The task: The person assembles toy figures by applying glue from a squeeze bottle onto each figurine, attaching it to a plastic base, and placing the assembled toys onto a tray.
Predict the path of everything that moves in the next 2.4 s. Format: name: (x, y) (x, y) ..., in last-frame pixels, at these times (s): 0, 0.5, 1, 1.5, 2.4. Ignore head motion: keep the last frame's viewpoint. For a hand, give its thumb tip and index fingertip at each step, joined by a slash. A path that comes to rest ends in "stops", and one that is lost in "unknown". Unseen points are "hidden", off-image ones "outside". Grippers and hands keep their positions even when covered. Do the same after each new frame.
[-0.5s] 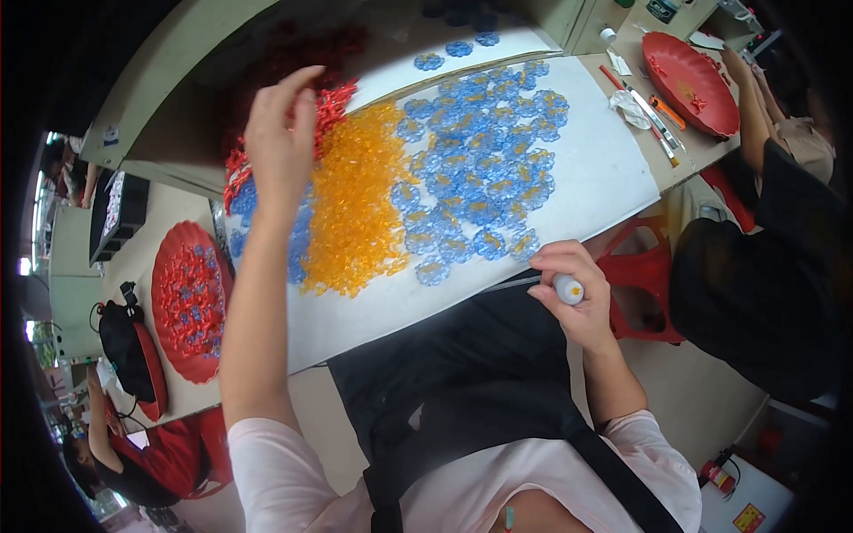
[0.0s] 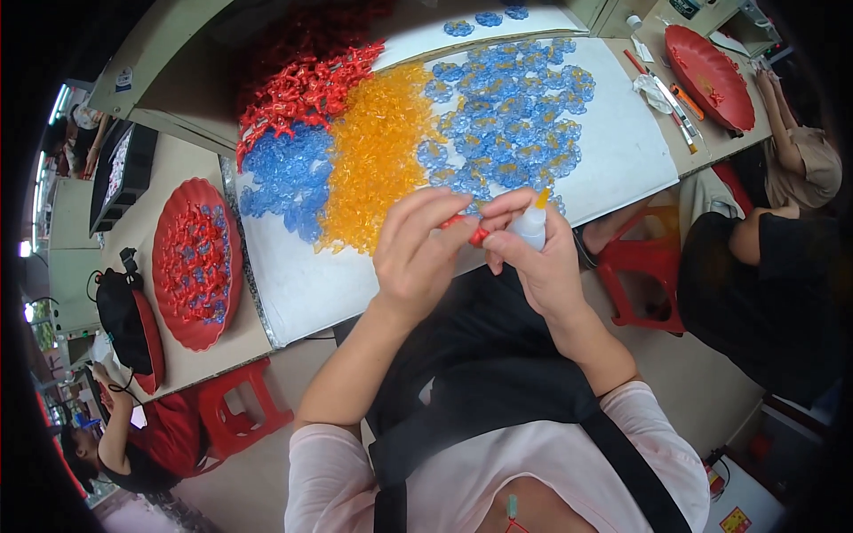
white squeeze glue bottle with yellow nozzle: (530, 227) (531, 264) (559, 270) (569, 271) (564, 322)
red toy figurine: (469, 231) (460, 246) (463, 259) stops
thin metal pick tool: (531, 251) (521, 256) (509, 261) stops
left hand: (461, 225)/(469, 215) (467, 273)/(444, 210) (465, 273)/(457, 244) stops
right hand: (490, 241)/(491, 213) (489, 260)/(490, 252) (523, 267)/(542, 231) (561, 290)/(559, 234) (528, 348)/(573, 309)

